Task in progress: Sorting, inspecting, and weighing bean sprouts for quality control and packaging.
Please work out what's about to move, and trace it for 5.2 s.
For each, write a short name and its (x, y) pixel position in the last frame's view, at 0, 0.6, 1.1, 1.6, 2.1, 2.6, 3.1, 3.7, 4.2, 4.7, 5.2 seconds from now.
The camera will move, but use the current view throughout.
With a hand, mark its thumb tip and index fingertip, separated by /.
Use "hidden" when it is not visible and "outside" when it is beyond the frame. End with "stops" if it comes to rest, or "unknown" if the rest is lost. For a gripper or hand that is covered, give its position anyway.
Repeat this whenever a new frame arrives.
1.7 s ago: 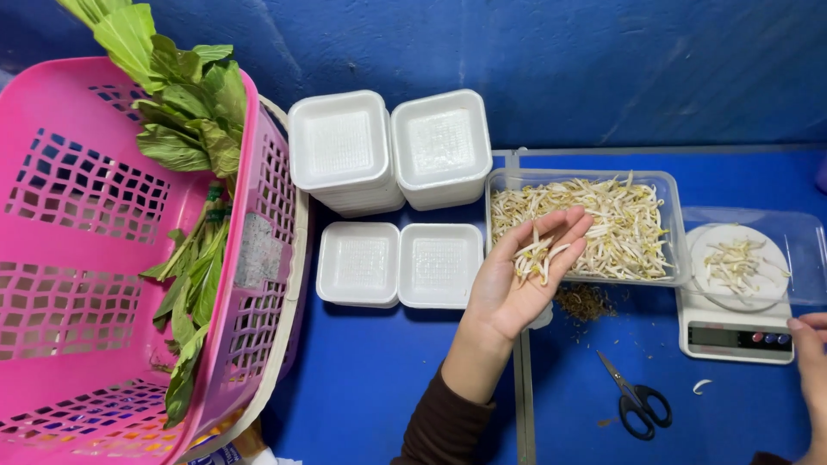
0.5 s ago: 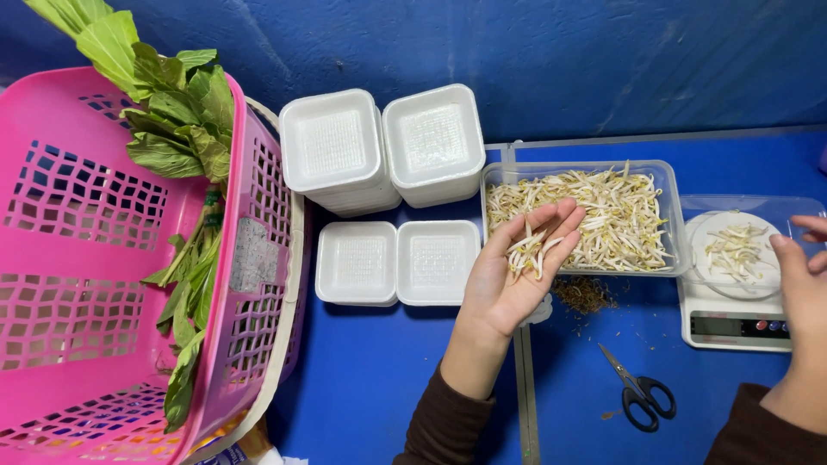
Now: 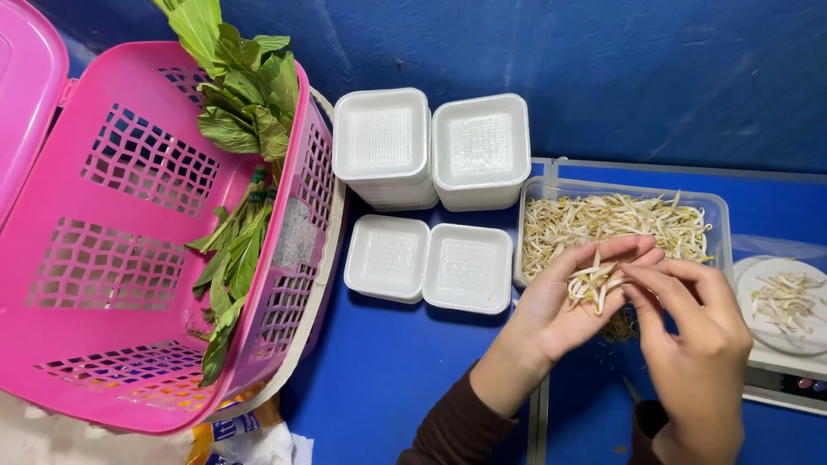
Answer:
handful of bean sprouts: (592, 284) (613, 293) (619, 299) (612, 293) (612, 294) (608, 293) (597, 290) (597, 291) (589, 289) (600, 294) (599, 295)
left hand: (601, 246)/(639, 242) (621, 255)/(656, 252) (638, 265)/(663, 254) (627, 262)/(665, 258) (631, 262)/(670, 255) (625, 258)/(663, 249) (615, 255)/(653, 246) (614, 257)/(654, 247) (606, 253)/(649, 242) (620, 261)/(659, 249) (617, 262)/(657, 249)
right hand: (633, 280)/(632, 266) (656, 279)/(648, 263) (656, 283)/(650, 268) (683, 277)/(694, 280) (688, 274)/(696, 275) (689, 261)/(691, 263) (680, 251)/(680, 247) (686, 260)/(682, 255) (670, 324)/(654, 313) (631, 295)/(630, 281) (635, 288)/(634, 280)

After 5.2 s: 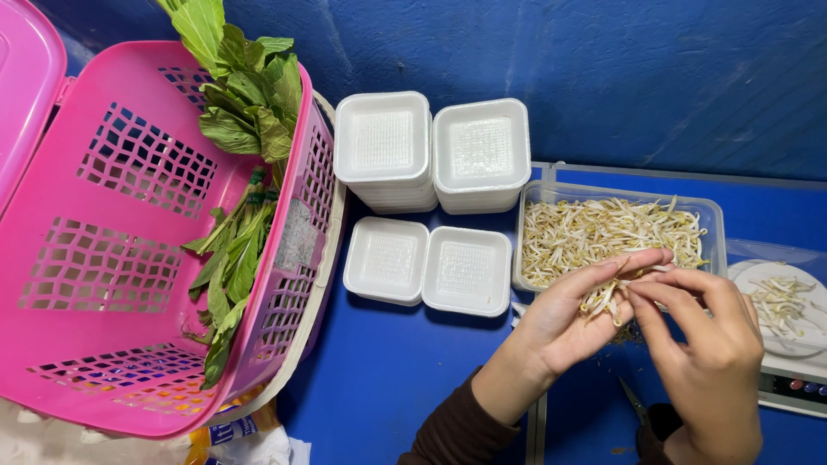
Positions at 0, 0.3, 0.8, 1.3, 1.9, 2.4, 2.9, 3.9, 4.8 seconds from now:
handful of bean sprouts: (602, 298) (604, 299) (604, 299) (612, 307) (598, 293) (607, 299) (611, 296) (612, 290) (602, 281)
left hand: (620, 266)/(659, 254) (623, 267)/(659, 255) (623, 268)/(657, 256) (635, 277)/(672, 270) (618, 262)/(661, 251) (626, 269)/(670, 259) (622, 266)/(665, 257) (638, 305)/(660, 255) (623, 291)/(643, 247)
right hand: (638, 292)/(638, 284) (654, 281)/(658, 277) (663, 275)/(665, 273) (705, 270)/(706, 269) (666, 341)/(669, 341) (636, 320)/(628, 300) (670, 300)/(670, 294) (664, 294)/(664, 285) (654, 316)/(668, 317)

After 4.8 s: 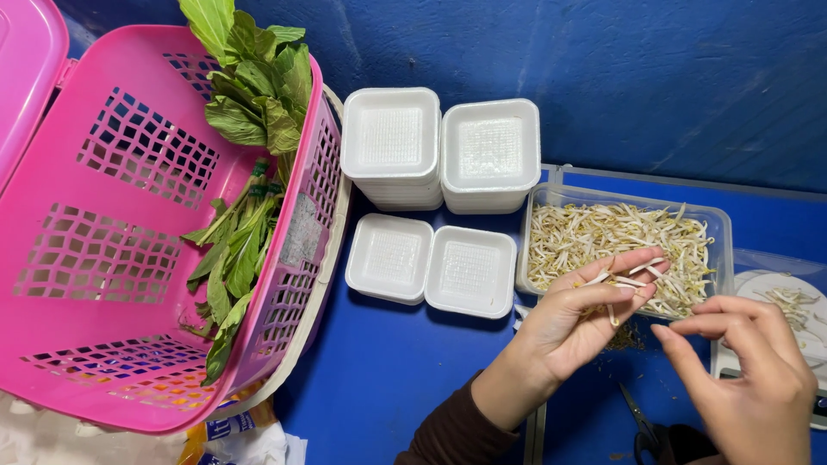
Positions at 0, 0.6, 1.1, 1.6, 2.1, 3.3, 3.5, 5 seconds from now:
handful of bean sprouts: (612, 287) (610, 293) (611, 296) (621, 302) (605, 292) (608, 284) (604, 279) (640, 268)
left hand: (635, 299)/(656, 254) (596, 252)/(662, 260) (608, 258)/(667, 267) (636, 290)/(667, 262) (612, 263)/(651, 257) (630, 300)/(633, 260) (623, 295)/(629, 254) (629, 264)/(666, 259)
right hand: (664, 324)/(680, 326) (621, 337)/(602, 319) (614, 335)/(602, 325) (674, 292)/(678, 288) (603, 338)/(583, 322) (669, 288)/(669, 283) (666, 285)/(668, 286) (629, 257)/(610, 244)

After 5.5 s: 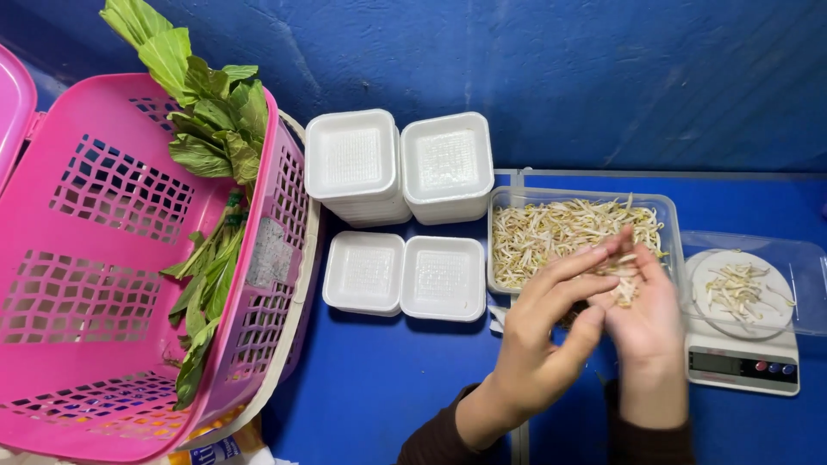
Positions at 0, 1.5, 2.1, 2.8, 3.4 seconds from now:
handful of bean sprouts: hidden (616, 246) (564, 300) (557, 302) (566, 302)
left hand: (598, 307)/(613, 281) (532, 259)/(542, 257) (561, 260)/(593, 252) (566, 267)/(587, 263) (566, 272)/(599, 260)
right hand: (636, 243)/(625, 229) (618, 241)/(608, 234) (571, 291)/(565, 287) (565, 317)/(568, 291) (627, 288)/(629, 273)

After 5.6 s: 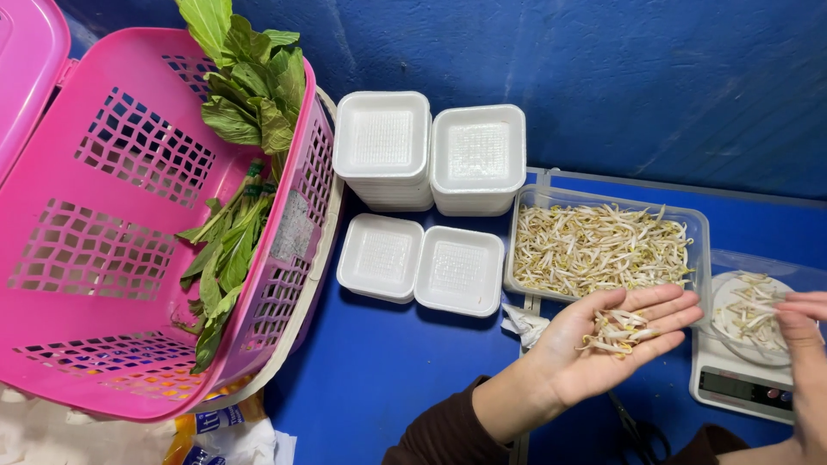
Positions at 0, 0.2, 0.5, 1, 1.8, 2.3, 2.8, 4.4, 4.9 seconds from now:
handful of bean sprouts: (616, 331) (614, 326) (604, 320) (598, 321) (596, 320) (608, 330) (604, 327) (598, 325) (594, 327)
left hand: (630, 295)/(681, 291) (625, 293)/(676, 287) (616, 281)/(658, 275) (613, 281)/(661, 274) (613, 281)/(660, 275) (624, 292)/(674, 290) (621, 290)/(669, 287) (615, 287)/(664, 282) (616, 302)/(658, 275)

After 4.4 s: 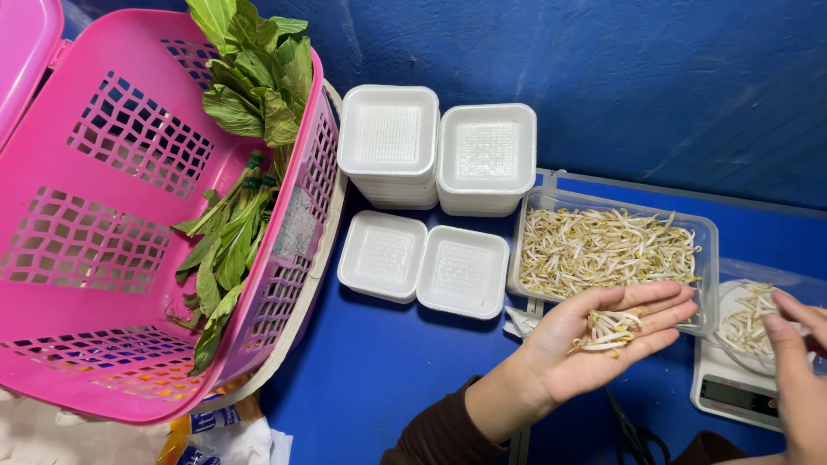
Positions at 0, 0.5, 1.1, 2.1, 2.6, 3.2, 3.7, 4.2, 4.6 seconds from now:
left hand: (627, 293)/(679, 289) (628, 308)/(671, 282) (625, 318)/(660, 274) (631, 314)/(657, 275) (634, 304)/(655, 276) (635, 316)/(660, 284) (639, 328)/(670, 294) (634, 320)/(663, 284) (632, 307)/(659, 281)
right hand: (773, 312)/(778, 289) (641, 321)/(644, 312) (638, 306)/(636, 301) (642, 302)/(648, 288) (653, 306)/(657, 302) (681, 292)/(686, 299) (689, 285)/(694, 298) (708, 346)/(683, 335) (678, 323)/(685, 310)

